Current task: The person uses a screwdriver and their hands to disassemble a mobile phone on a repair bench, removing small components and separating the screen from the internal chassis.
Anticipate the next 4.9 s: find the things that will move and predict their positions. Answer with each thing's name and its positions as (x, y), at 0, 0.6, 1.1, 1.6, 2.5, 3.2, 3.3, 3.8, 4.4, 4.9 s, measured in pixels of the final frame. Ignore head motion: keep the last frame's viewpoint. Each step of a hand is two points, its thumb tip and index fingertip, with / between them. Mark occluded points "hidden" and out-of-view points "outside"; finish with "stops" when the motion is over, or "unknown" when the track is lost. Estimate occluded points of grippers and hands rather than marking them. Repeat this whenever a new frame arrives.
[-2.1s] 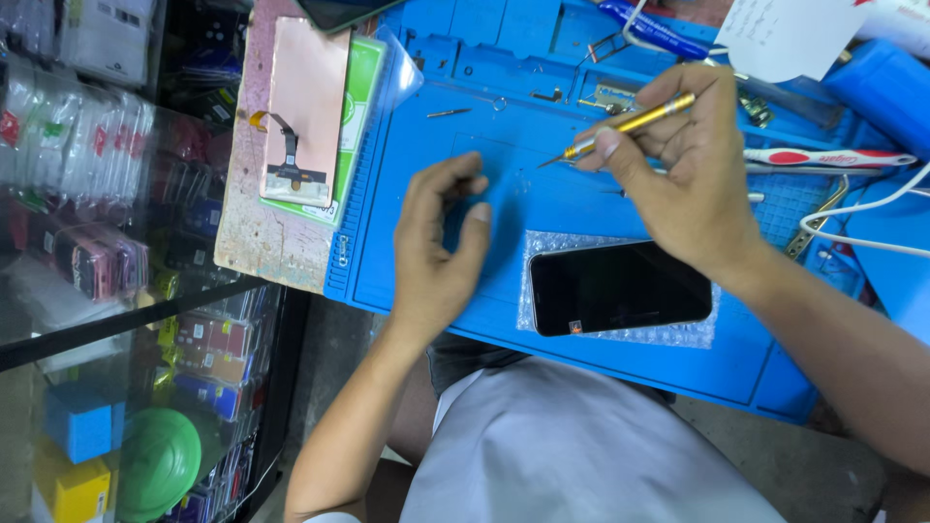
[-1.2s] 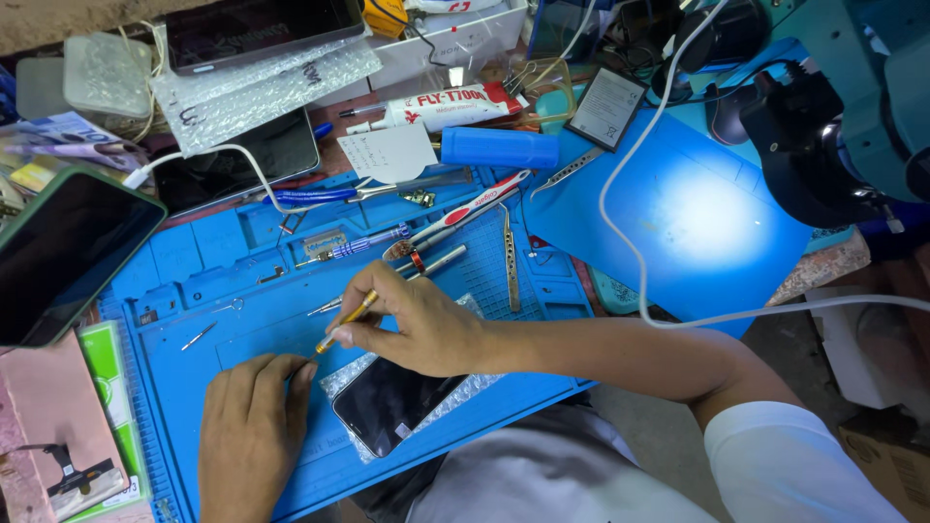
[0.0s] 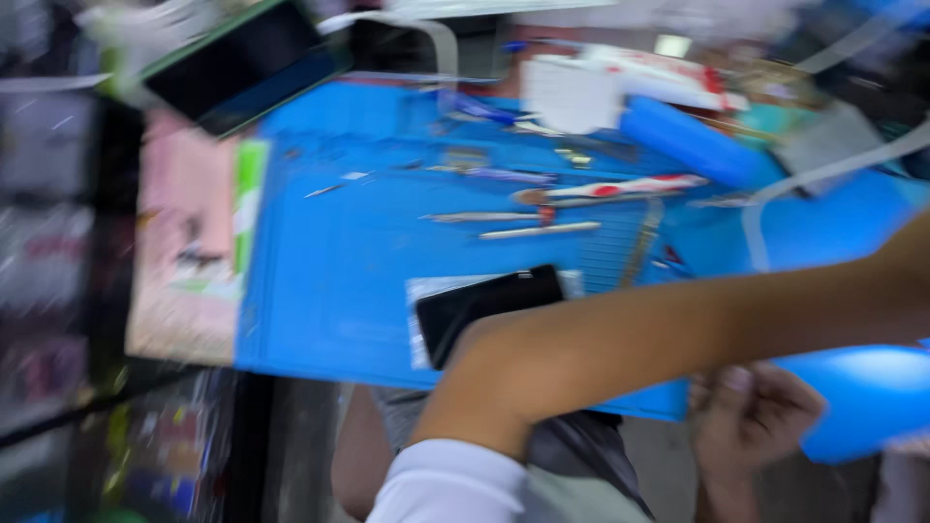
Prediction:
gold precision screwdriver: hidden hidden hidden hidden (680, 364) (735, 434) (736, 431) (757, 390) (362, 368) (360, 369)
small metal phone component: hidden hidden hidden hidden (610, 334) hidden hidden hidden (339, 353) (338, 358)
left hand: outside (576, 192)/(571, 173) (574, 207)/(568, 187) outside (598, 315)/(596, 302) outside outside (458, 300)/(460, 271) (344, 368)/(331, 347) (344, 370)/(331, 355)
right hand: (732, 379)/(763, 377) (716, 362)/(748, 368) (656, 319)/(671, 314) (706, 367)/(716, 355) (650, 379)/(668, 360) (717, 418)/(733, 416) (718, 418)/(732, 415) (725, 409)/(750, 404) (375, 380)/(367, 366) (374, 385)/(362, 365)

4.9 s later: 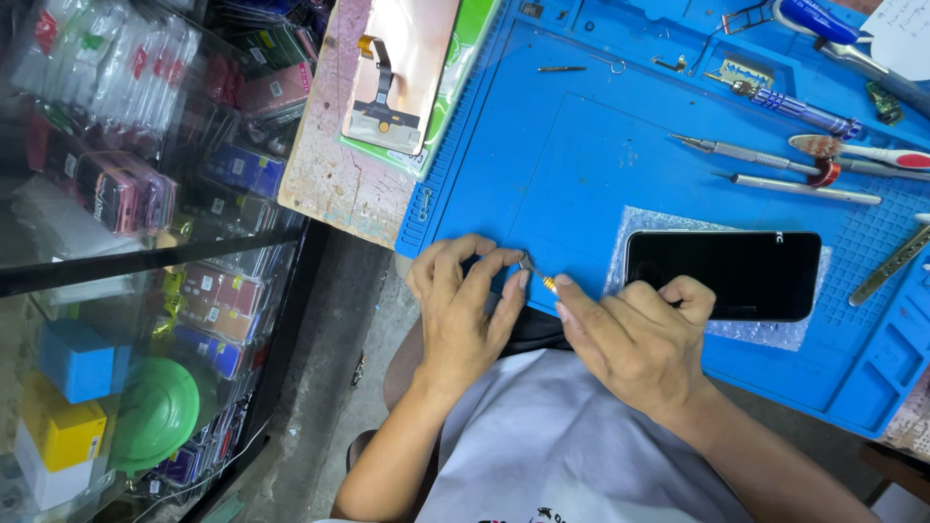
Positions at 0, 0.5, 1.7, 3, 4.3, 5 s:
gold precision screwdriver: (552, 285) (558, 291) (547, 289) (736, 147) (733, 165) outside
small metal phone component: (525, 263) (526, 267) (524, 266) (385, 173) (380, 171) (396, 168)
left hand: (527, 279)/(518, 257) (525, 281)/(516, 267) (522, 283)/(513, 269) (385, 187)/(371, 173) (379, 182)/(365, 170) (591, 296)/(590, 230)
right hand: (562, 308)/(560, 281) (565, 307)/(565, 284) (569, 311)/(554, 289) (727, 148)/(784, 106) (689, 177)/(769, 102) (865, 221)/outside

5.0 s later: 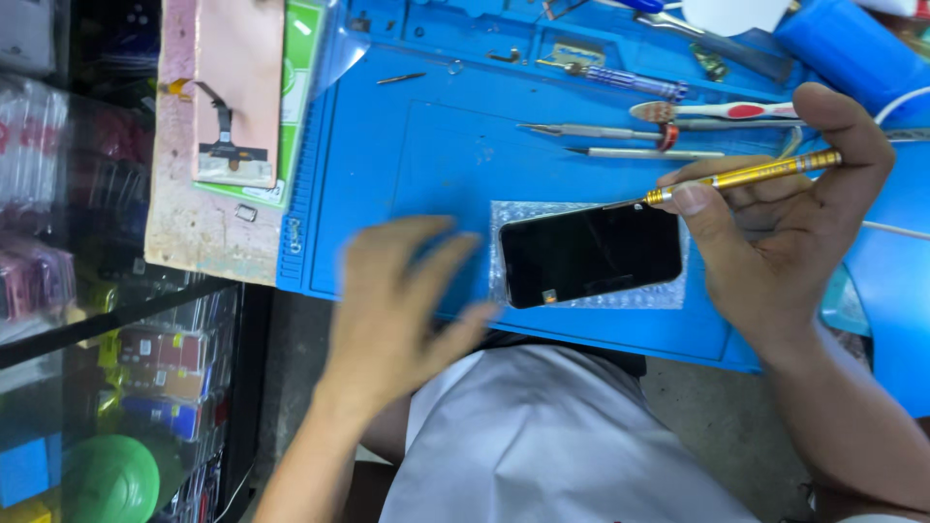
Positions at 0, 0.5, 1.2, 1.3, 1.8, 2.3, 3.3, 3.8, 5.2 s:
gold precision screwdriver: (734, 179) (771, 210) (841, 273) (792, 272) (682, 257) (674, 253) (671, 251) (669, 253) (707, 276)
left hand: (465, 304)/(446, 243) (539, 316)/(557, 235) (536, 262)/(553, 219) (541, 242)/(560, 214) (532, 213)/(559, 207) (529, 206)/(560, 199) (530, 213)/(554, 205) (542, 261)/(562, 237) (555, 273)/(558, 258)
right hand: (683, 192)/(798, 118) (736, 212)/(841, 160) (799, 267)/(887, 247) (761, 262)/(838, 255) (651, 262)/(721, 251) (639, 254)/(708, 249) (635, 252)/(702, 247) (633, 250)/(703, 245) (688, 280)/(731, 261)

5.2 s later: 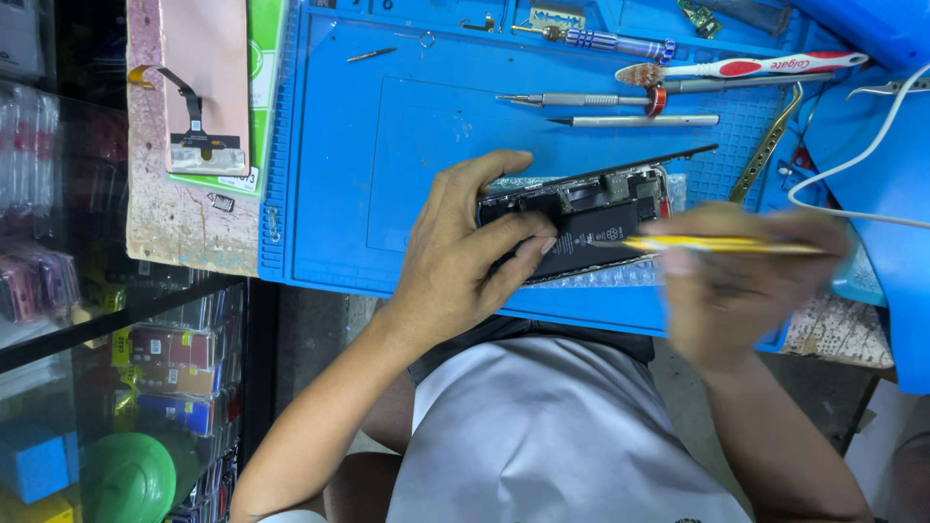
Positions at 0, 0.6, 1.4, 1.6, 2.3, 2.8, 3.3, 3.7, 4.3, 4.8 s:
gold precision screwdriver: (712, 244) (590, 231) (627, 253) (637, 258) (625, 259) (621, 272) (603, 267) (597, 254) (593, 244) (590, 235)
left hand: (546, 248)/(547, 232) (532, 237)/(527, 218) stops
right hand: (691, 249)/(739, 227) (582, 227)/(562, 192) (598, 250)/(607, 237) (610, 255)/(614, 238) (630, 264)/(591, 237) (620, 272)/(601, 247) (624, 276)/(577, 241) (603, 271)/(575, 228) (588, 258)/(570, 216) (579, 239)/(577, 208)

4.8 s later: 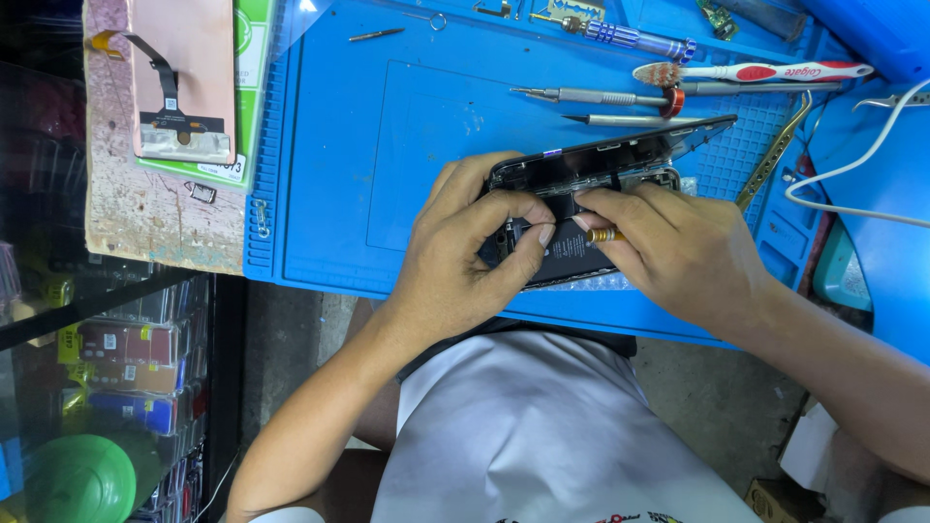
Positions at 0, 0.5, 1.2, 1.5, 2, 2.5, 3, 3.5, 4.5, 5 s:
gold precision screwdriver: (603, 234) (607, 268) (614, 271) (606, 265) (607, 260) (766, 296) (664, 269) (657, 264) (662, 260) (706, 245)
black smartphone: (580, 219) (588, 221) (601, 208) (599, 209) (598, 211) (602, 214) stops
left hand: (545, 236)/(542, 216) (547, 234)/(543, 213) (549, 234)/(552, 211) (547, 232)/(545, 213) (544, 232)/(542, 215) (545, 239)/(547, 218) (547, 245)/(550, 221) (551, 248)/(554, 223) (555, 248)/(554, 221) (561, 252)/(559, 219)
right hand: (591, 237)/(591, 206) (608, 273)/(586, 218) (605, 273)/(588, 209) (598, 269)/(582, 202) (593, 266)/(580, 199) (795, 318)/(746, 273) (653, 273)/(723, 257) (639, 273)/(706, 247) (646, 268)/(723, 240) (692, 242)/(776, 220)

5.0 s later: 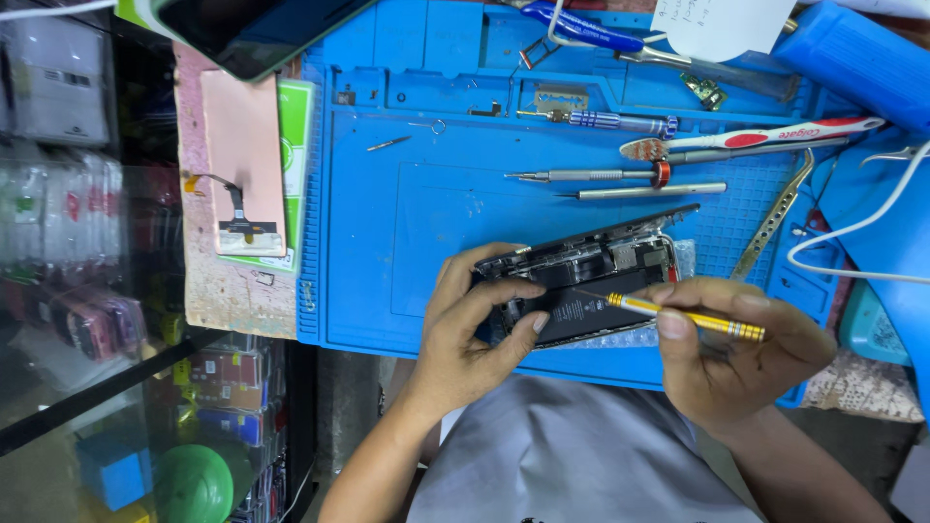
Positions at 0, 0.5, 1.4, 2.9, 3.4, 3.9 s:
gold precision screwdriver: (680, 315) (684, 307) (746, 253) (728, 272) (761, 284) (745, 291)
left hand: (543, 322)/(538, 293) (552, 326)/(555, 292) (574, 337)/(553, 290) (588, 348)/(561, 289) stops
right hand: (670, 310)/(744, 296) (675, 299)/(747, 299) (773, 242)/(799, 207) (753, 257)/(790, 227) (763, 298)/(830, 258) (714, 293)/(882, 248)

